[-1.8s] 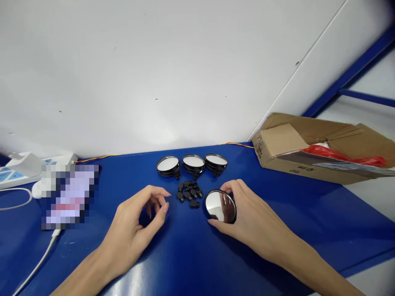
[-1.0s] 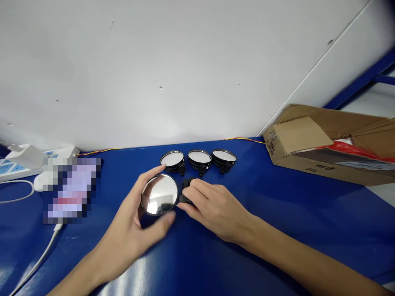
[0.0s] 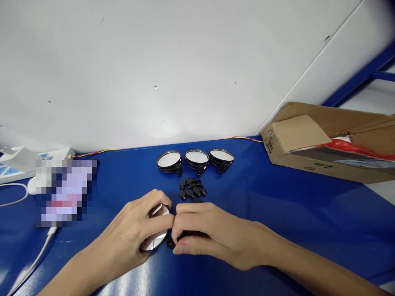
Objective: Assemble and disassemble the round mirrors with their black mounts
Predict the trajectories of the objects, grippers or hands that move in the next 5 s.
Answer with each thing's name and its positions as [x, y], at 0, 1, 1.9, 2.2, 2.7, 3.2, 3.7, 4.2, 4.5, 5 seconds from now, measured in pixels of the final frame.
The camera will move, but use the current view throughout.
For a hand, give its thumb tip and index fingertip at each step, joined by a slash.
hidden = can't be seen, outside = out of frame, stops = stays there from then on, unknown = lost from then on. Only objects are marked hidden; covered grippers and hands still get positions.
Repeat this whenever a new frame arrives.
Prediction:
round mirror with black rim: [154, 228] [155, 219] [154, 214] [157, 221] [190, 156] [197, 154] stops
small black mirror mount: [182, 216] [196, 203] stops
left hand: [156, 221]/[171, 233] [158, 216]/[179, 206] [161, 211]/[172, 189] [167, 221]/[176, 194] [164, 201]/[158, 171] [164, 203]/[160, 173] [164, 203]/[161, 174] [164, 204]/[166, 180] [164, 204]/[169, 190] [165, 206]/[171, 190]
right hand: [171, 255]/[181, 253] [198, 173]/[203, 180] [178, 221]/[168, 213] [180, 220]/[172, 225] [205, 170]/[200, 171] [206, 161]/[201, 162] [204, 164]/[200, 163] [207, 162]/[200, 163] [201, 174]/[192, 174] [186, 204]/[184, 206]

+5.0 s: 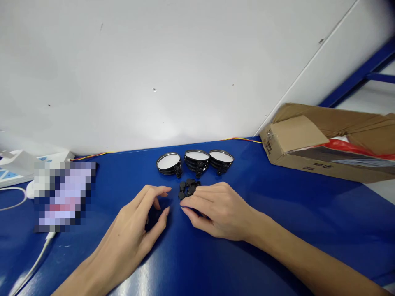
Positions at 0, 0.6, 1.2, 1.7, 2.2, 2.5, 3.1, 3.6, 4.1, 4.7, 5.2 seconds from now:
round mirror with black rim: [221, 156] [221, 156] [219, 156] [223, 137] [162, 219] [160, 217] [158, 217] [158, 217] [159, 221] [161, 223] [161, 224]
small black mirror mount: [197, 205] [197, 205] [197, 205] [197, 205] [197, 205] [197, 205] [191, 206] [186, 210] [180, 211] [182, 214] [182, 215]
left hand: [166, 208]/[172, 192] [167, 211]/[175, 195] [166, 211]/[174, 195] [165, 210]/[173, 192] [174, 228]/[171, 183] [170, 221]/[171, 198] [172, 219]/[169, 197] [169, 217]/[171, 200] [166, 214]/[171, 206] [171, 216]/[173, 207] [170, 217]/[174, 204]
right hand: [186, 206]/[185, 208] [218, 158]/[225, 152] [223, 163]/[220, 154] [231, 149]/[225, 147] [183, 224]/[177, 225] [194, 208]/[196, 204] [193, 213]/[190, 207] [186, 215]/[184, 207] [183, 215]/[182, 209] [182, 218]/[179, 211] [181, 219]/[178, 212]

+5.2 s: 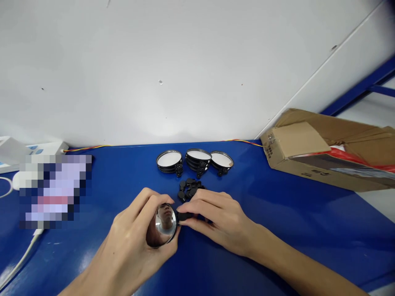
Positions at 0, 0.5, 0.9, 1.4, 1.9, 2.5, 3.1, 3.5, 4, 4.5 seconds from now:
round mirror with black rim: [162, 224] [155, 217] [157, 218] [163, 220] [167, 218] [160, 230] [162, 228] [161, 228] [162, 228] [160, 232]
round mirror with black rim: [222, 160] [222, 160] [222, 160] [222, 160] [222, 160] [222, 160] [222, 160] [222, 160] [222, 160] [203, 155]
small black mirror mount: [184, 216] [179, 207] [182, 209] [187, 211] [191, 222] [178, 252] [177, 255] [177, 256] [176, 256] [175, 260]
small black mirror mount: hidden hidden hidden hidden hidden [196, 191] [203, 186] hidden hidden hidden
left hand: [169, 217]/[175, 204] [174, 216]/[168, 199] [179, 220]/[177, 194] [177, 226]/[178, 199] [173, 228]/[176, 196] [153, 251]/[176, 215] [152, 251]/[175, 203] [157, 248]/[175, 199] [156, 248]/[176, 200] [173, 218]/[172, 185]
right hand: [182, 220]/[179, 213] [206, 185]/[199, 179] [189, 218]/[183, 202] [188, 219]/[182, 208] [189, 230]/[189, 222] [198, 197]/[192, 186] [203, 187]/[203, 185] [242, 156]/[242, 158] [224, 168]/[230, 178] [221, 173]/[221, 175]

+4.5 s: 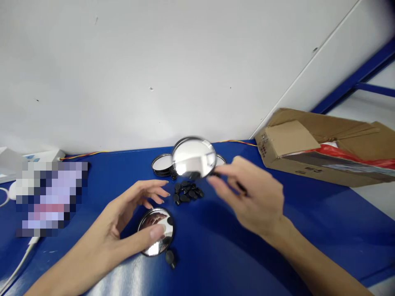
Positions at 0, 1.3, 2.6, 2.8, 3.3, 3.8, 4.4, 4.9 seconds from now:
round mirror with black rim: [194, 158] [149, 207] [197, 233] [195, 227] [190, 226] stops
round mirror with black rim: [220, 161] [220, 161] [220, 161] [220, 161] [220, 161] [214, 163] [201, 156] [144, 202]
small black mirror mount: hidden [184, 202] [216, 264] [207, 260] [196, 258] stops
left hand: [165, 221]/[165, 189] [166, 210]/[145, 218] [160, 206]/[158, 198] [165, 214]/[161, 207] [164, 220]/[162, 216] [163, 220]/[160, 217] [160, 206]/[159, 183] [166, 199]/[156, 200]
right hand: [210, 175]/[211, 177] [179, 212]/[178, 195] [211, 257]/[220, 274] [206, 252]/[214, 274] [206, 226]/[216, 246] [212, 173]/[221, 179] [218, 174]/[220, 174] [199, 188]/[201, 189]

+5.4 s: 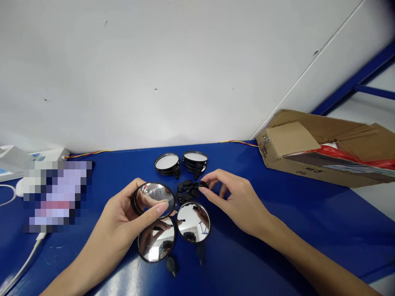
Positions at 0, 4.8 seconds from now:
round mirror with black rim: [155, 200] [225, 213]
small black mirror mount: [201, 186] [236, 240]
left hand: [172, 198]/[159, 204] [162, 210]/[160, 258]
right hand: [202, 189]/[202, 188] [225, 181]/[234, 196]

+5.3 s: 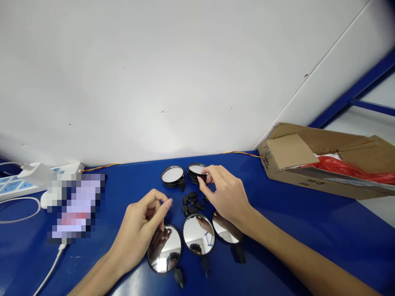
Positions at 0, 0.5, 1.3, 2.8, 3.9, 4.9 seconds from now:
round mirror with black rim: [198, 169] [202, 168] [173, 213] [163, 208] [169, 220] [168, 224]
small black mirror mount: [206, 200] [206, 200] [206, 200] [206, 200] [193, 212] [192, 220]
left hand: [173, 201]/[168, 211] [172, 206]/[168, 186] [181, 224]/[179, 193] [177, 215]/[164, 190] [183, 226]/[168, 198] [184, 231]/[166, 202]
right hand: [204, 175]/[203, 178] [218, 176]/[214, 178] [192, 224]/[189, 221] [205, 202]/[203, 195] [191, 221]/[190, 216] [190, 231]/[188, 227]

